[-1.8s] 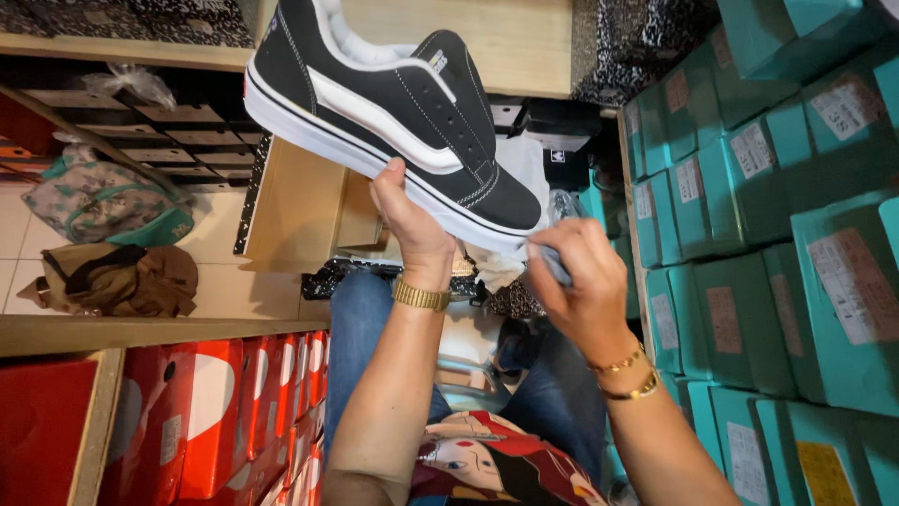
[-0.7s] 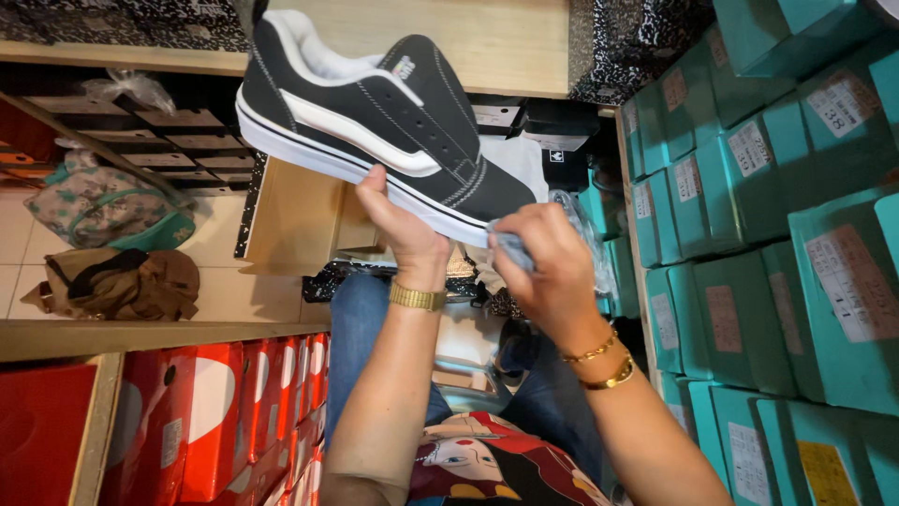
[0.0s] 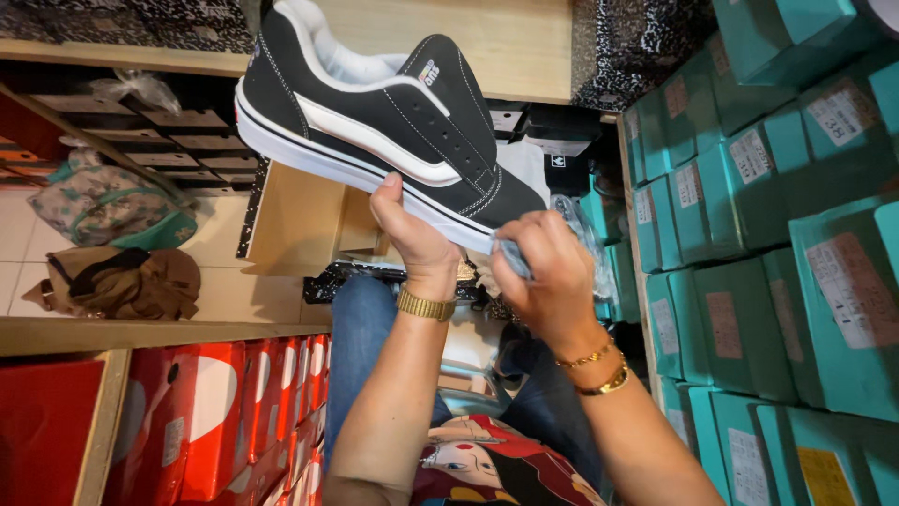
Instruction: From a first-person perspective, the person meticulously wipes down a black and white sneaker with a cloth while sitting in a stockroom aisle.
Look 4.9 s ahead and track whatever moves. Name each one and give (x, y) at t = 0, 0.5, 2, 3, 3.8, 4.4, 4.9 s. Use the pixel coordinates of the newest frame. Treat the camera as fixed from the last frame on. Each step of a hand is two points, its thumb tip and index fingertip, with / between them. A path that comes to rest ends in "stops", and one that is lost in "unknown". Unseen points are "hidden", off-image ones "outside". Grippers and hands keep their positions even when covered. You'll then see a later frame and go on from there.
black and white sneaker: (389, 132) (406, 146) (415, 161) (440, 173) (438, 189) stops
gray cloth: (517, 256) (559, 261) (534, 262) (553, 248) (523, 199) (519, 216) (527, 279)
left hand: (398, 188)/(396, 166) (388, 172)/(395, 147) (376, 172)/(396, 147) (423, 164)/(441, 168) (402, 175)/(428, 170) (412, 167)/(468, 153) (410, 176)/(459, 167)
right hand: (496, 249)/(499, 244) (540, 254)/(540, 252) (513, 247)/(521, 240) (589, 219)/(589, 206) (510, 154)/(512, 137) (496, 194)/(491, 187) (508, 260)/(502, 251)

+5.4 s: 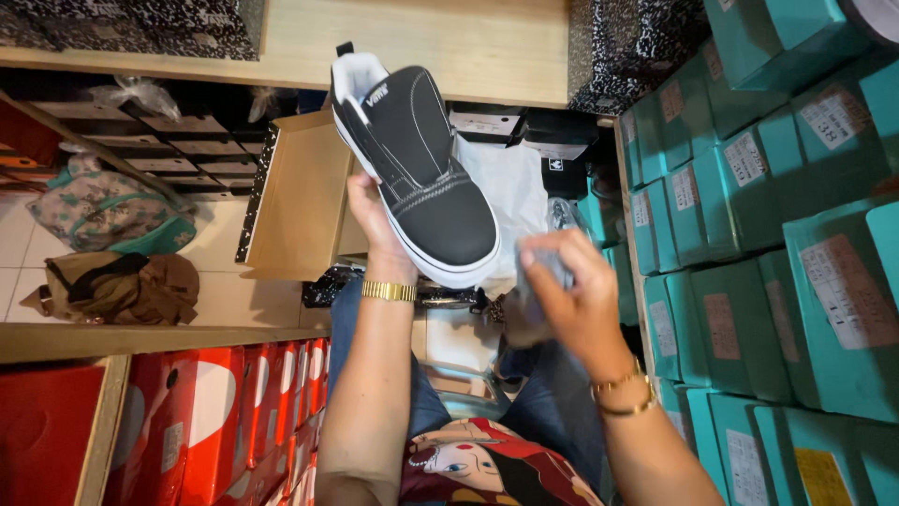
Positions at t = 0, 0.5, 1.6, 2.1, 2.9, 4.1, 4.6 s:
black and white sneaker: (417, 171) (412, 168) (347, 112) (346, 119) (367, 131) (404, 140) (407, 158)
gray cloth: (534, 292) (531, 262) (578, 249) (553, 248) (509, 228) (537, 237) (569, 225)
left hand: (370, 180)/(389, 176) (364, 178)/(389, 164) (372, 159)/(360, 145) (364, 155)/(353, 147) (371, 163)/(382, 159) (379, 162)/(387, 139) (363, 176)/(385, 151)
right hand: (527, 265)/(524, 258) (518, 254)/(512, 245) (631, 208)/(620, 211) (580, 217)/(562, 197) (494, 236)/(492, 217) (524, 248)/(516, 235) (594, 216)/(608, 181)

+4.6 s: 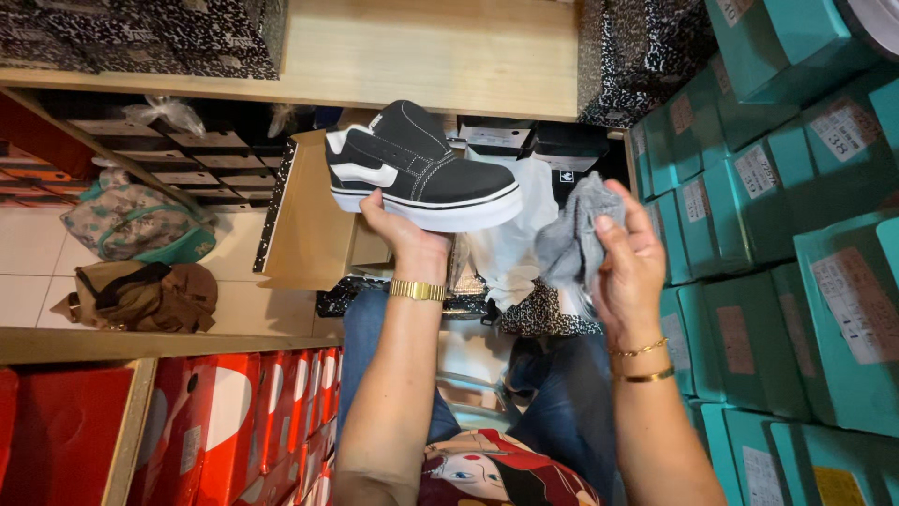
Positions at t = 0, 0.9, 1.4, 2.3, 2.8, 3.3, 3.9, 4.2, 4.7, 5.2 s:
black and white sneaker: (419, 171) (386, 160) (368, 154) (389, 180) (389, 177) (401, 167) (384, 163) (394, 164) (395, 166) (418, 165)
gray cloth: (577, 236) (535, 226) (565, 270) (509, 284) (499, 273) (512, 272) (561, 282) (519, 277) (509, 269) (522, 269)
left hand: (376, 188)/(397, 164) (390, 184)/(381, 191) (370, 178)/(359, 183) (382, 185)/(380, 204) (379, 185)/(391, 199) (392, 175)/(397, 187) (368, 172)/(387, 199) (382, 177)/(389, 190) (387, 177)/(395, 187) (417, 171)/(412, 189)
right hand: (603, 228)/(617, 193) (484, 246)/(470, 234) (600, 250)/(591, 230) (511, 299)/(490, 277) (511, 275)/(479, 262) (531, 284)/(500, 261) (549, 271)/(551, 260) (523, 297)/(498, 264) (519, 272)/(498, 257) (532, 285)/(510, 262)

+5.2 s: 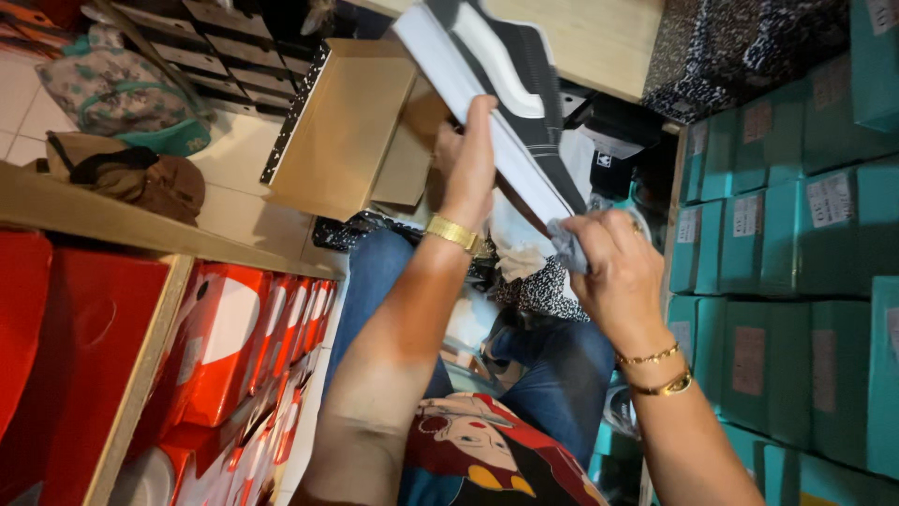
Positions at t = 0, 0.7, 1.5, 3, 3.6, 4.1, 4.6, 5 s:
black and white sneaker: (494, 101) (511, 101) (525, 111) (504, 93) (531, 89) (464, 58) (464, 81) (463, 112)
gray cloth: (573, 245) (562, 224) (549, 224) (558, 230) (541, 190) (596, 304) (598, 291) (617, 275)
left hand: (498, 108)/(474, 129) (505, 112)/(496, 128) (538, 121)/(509, 136) (512, 109)/(453, 117) (533, 125)/(497, 129) (442, 56)/(446, 71) (443, 80)/(458, 78) (442, 118)/(466, 114)
right hand: (577, 263)/(563, 234) (583, 237)/(558, 206) (561, 237)/(546, 210) (547, 245)/(551, 225) (532, 199)/(539, 184) (626, 280)/(617, 275) (622, 269)/(610, 255) (696, 251)/(641, 218)

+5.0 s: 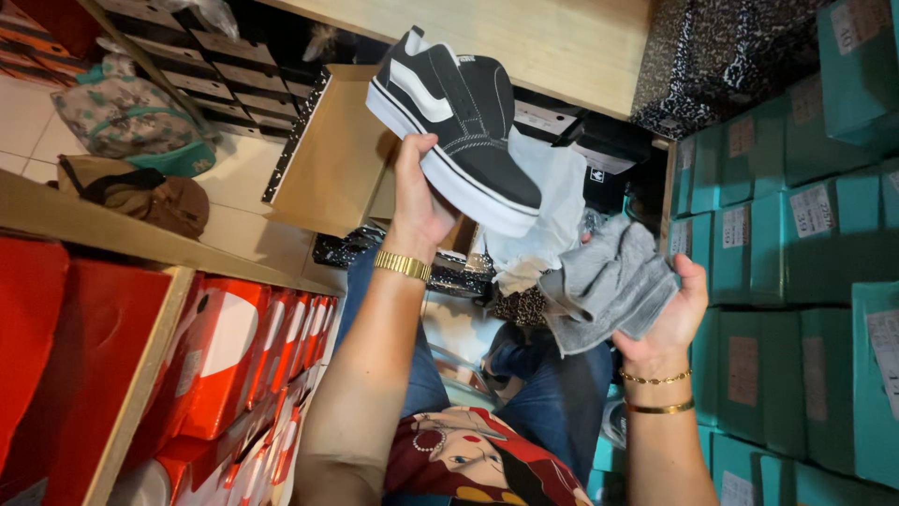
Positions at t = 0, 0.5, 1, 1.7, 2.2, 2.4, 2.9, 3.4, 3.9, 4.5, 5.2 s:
black and white sneaker: (455, 132) (470, 137) (479, 104) (468, 112) (472, 108) (468, 101) (470, 99) (506, 107) (499, 98) (517, 114) (473, 87)
gray cloth: (607, 285) (596, 281) (612, 295) (592, 262) (574, 244) (560, 234) (555, 235) (563, 227) (553, 232) (555, 228) (590, 289)
left hand: (435, 139)/(459, 134) (446, 137)/(481, 137) (458, 116)/(481, 116) (477, 127)/(480, 135) (493, 136)/(453, 140) (508, 137)/(440, 131) (507, 143)/(430, 129) (538, 158)/(462, 130) (531, 154)/(453, 128) (542, 169)/(464, 137) (496, 106)/(448, 98)
right hand: (680, 260)/(628, 230) (634, 249)/(602, 235) (678, 268)/(623, 244) (568, 274)/(597, 245) (550, 260)/(549, 239) (543, 235)/(540, 226) (542, 243)/(540, 234) (551, 231)/(549, 222) (544, 239)/(541, 229) (542, 233)/(546, 222) (575, 298)/(580, 284)

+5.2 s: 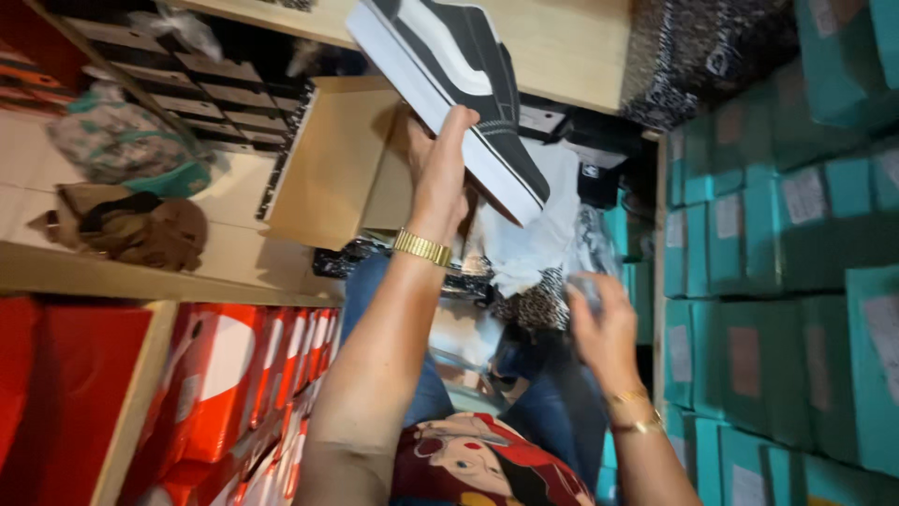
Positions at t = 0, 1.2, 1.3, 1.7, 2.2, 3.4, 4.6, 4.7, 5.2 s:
black and white sneaker: (452, 93) (468, 89) (463, 94) (452, 89) (452, 93) (420, 57) (389, 62) (416, 64) (420, 64)
gray cloth: (587, 287) (542, 217) (542, 239) (614, 277) (590, 261) (564, 237) (556, 235) (540, 230) (560, 240)
left hand: (476, 111)/(429, 104) (510, 138)/(420, 122) (504, 140)/(416, 126) (487, 112)/(438, 102) (492, 115)/(420, 112) (450, 106)/(419, 79) (509, 141)/(402, 119) (527, 155)/(412, 117) (516, 143)/(419, 112)
right hand: (572, 297)/(577, 282) (523, 227)/(524, 213) (538, 251)/(536, 232) (649, 238)/(631, 232) (621, 240)/(642, 244) (555, 253)/(563, 228) (562, 207)/(567, 202) (537, 210)/(541, 202) (587, 223)/(591, 212)

